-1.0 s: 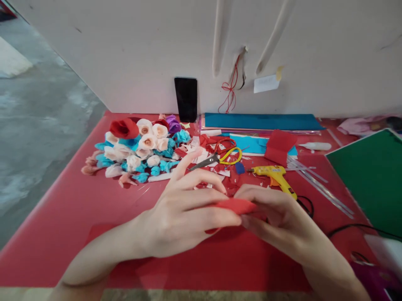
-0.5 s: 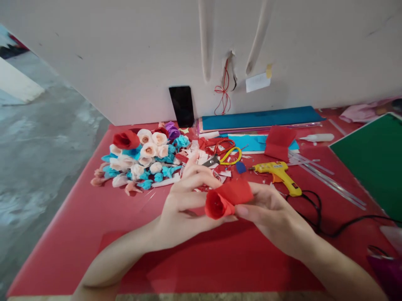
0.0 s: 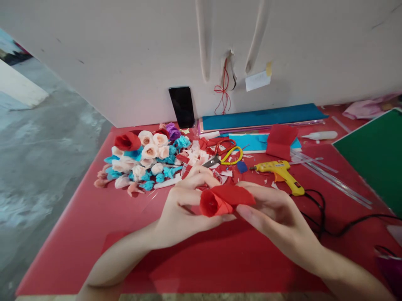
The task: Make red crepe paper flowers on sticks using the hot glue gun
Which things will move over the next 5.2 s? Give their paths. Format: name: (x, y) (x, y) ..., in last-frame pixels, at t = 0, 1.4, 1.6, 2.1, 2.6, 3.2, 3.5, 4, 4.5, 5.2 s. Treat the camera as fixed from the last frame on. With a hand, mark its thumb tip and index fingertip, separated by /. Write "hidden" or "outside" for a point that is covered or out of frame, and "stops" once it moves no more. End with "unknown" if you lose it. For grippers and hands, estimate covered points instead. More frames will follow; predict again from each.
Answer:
red crepe paper flower on a stick: (217, 201) (209, 188) (211, 187) (214, 186) (212, 187) (211, 194) (211, 196) (211, 202) (218, 204) (223, 205)
left hand: (236, 215)/(225, 215) (227, 206)/(225, 200) (228, 207)/(226, 203) (224, 204)/(226, 202) (228, 210)/(223, 213) (229, 215)/(217, 198) (236, 211)/(222, 200) (231, 213)/(230, 205) (233, 212)/(236, 204) (233, 211)/(237, 207)
right hand: (236, 207)/(225, 214) (235, 207)/(232, 206) (237, 206)/(230, 210) (238, 206)/(233, 211) (234, 210)/(229, 224) (232, 213)/(228, 211) (235, 207)/(226, 206) (239, 208)/(230, 210) (247, 208)/(240, 214) (250, 209)/(242, 215)

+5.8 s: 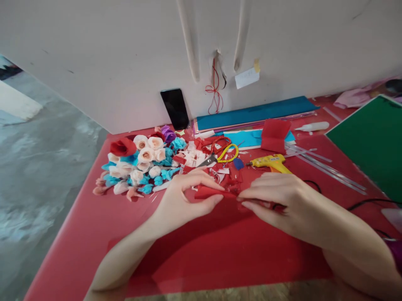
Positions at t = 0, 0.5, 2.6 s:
red crepe paper flower on a stick: (210, 193) (190, 197) (181, 195)
left hand: (219, 196)/(222, 194) (202, 199)/(205, 196) (196, 194)/(193, 189)
right hand: (247, 200)/(239, 203) (283, 161)/(282, 160) unknown

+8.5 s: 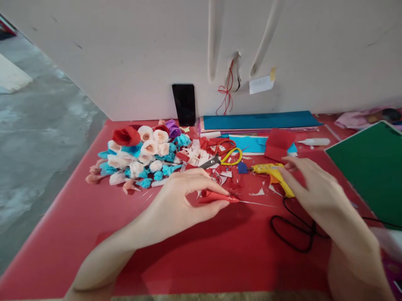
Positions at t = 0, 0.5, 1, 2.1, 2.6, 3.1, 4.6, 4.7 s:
red crepe paper flower on a stick: (215, 196) (224, 213) (225, 213) (222, 215) (223, 217) (224, 210) (240, 191) (240, 191)
left hand: (223, 200)/(228, 199) (233, 220)/(238, 212) (235, 218)/(238, 213) (240, 224)/(238, 218) (240, 226)/(239, 217) (233, 216)/(240, 209) (239, 205)/(241, 200) (238, 203)/(241, 201)
right hand: (284, 171)/(281, 168) (253, 211)/(250, 210) (252, 212)/(247, 213) (259, 223)/(250, 221) (260, 229)/(251, 231) unknown

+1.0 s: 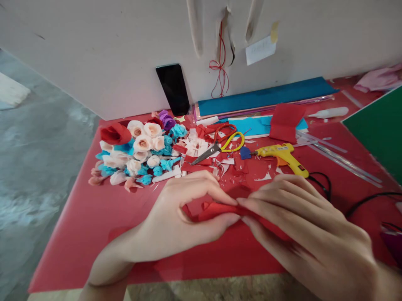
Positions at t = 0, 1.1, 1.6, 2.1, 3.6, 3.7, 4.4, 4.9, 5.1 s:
red crepe paper flower on a stick: (219, 210) (215, 212) (216, 215) (217, 206) (235, 182) (235, 182) (245, 191) (242, 186) (238, 182)
left hand: (231, 215)/(234, 209) (236, 223)/(233, 215) (236, 225)/(234, 215) (228, 212)/(236, 204) (234, 199)/(235, 194) (233, 197)/(235, 195) (240, 203)/(242, 201) (237, 199)/(238, 199) (233, 194)/(240, 194)
right hand: (251, 206)/(245, 208) (261, 217)/(249, 217) (262, 227)/(250, 231) unknown

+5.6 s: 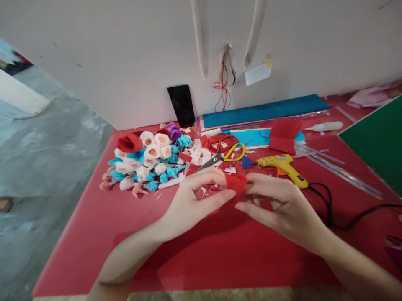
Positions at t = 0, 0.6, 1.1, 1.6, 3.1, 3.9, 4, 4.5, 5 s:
red crepe paper flower on a stick: (236, 185) (233, 180) (234, 183) (230, 180) (225, 178) (229, 179) (232, 181) (246, 195) (244, 208)
left hand: (235, 192)/(235, 195) (233, 189)/(232, 191) (236, 192)/(232, 193) (232, 187)/(232, 189) (224, 185)/(228, 186) (228, 185)/(234, 186) (232, 188)/(238, 189) (239, 203)/(244, 188) (236, 202)/(242, 198)
right hand: (236, 205)/(246, 211) (245, 196)/(246, 200) (249, 196)/(247, 202) (250, 184)/(247, 190) (251, 182)/(247, 189) (249, 186)/(236, 173) (245, 200)/(234, 192) (245, 195)/(239, 190) (240, 200)/(232, 197)

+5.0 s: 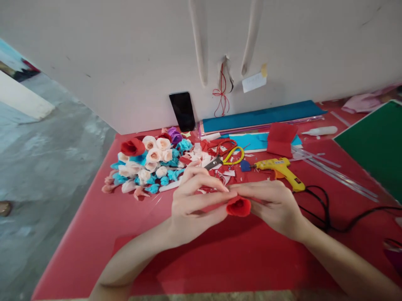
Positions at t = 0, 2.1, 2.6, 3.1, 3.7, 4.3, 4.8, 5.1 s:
red crepe paper flower on a stick: (239, 207) hidden hidden (240, 229) (233, 221) (244, 197) (245, 194) (240, 194)
red crepe paper petal: hidden (181, 226) (182, 226) (181, 225) (215, 208) (232, 175) (229, 191) (231, 190)
left hand: (232, 201)/(237, 197) (175, 223)/(179, 223) (175, 230)/(181, 231) (171, 220)/(170, 223) (210, 215)/(208, 209) (227, 177)/(233, 188) (235, 201)/(253, 193) (242, 206)/(250, 195)

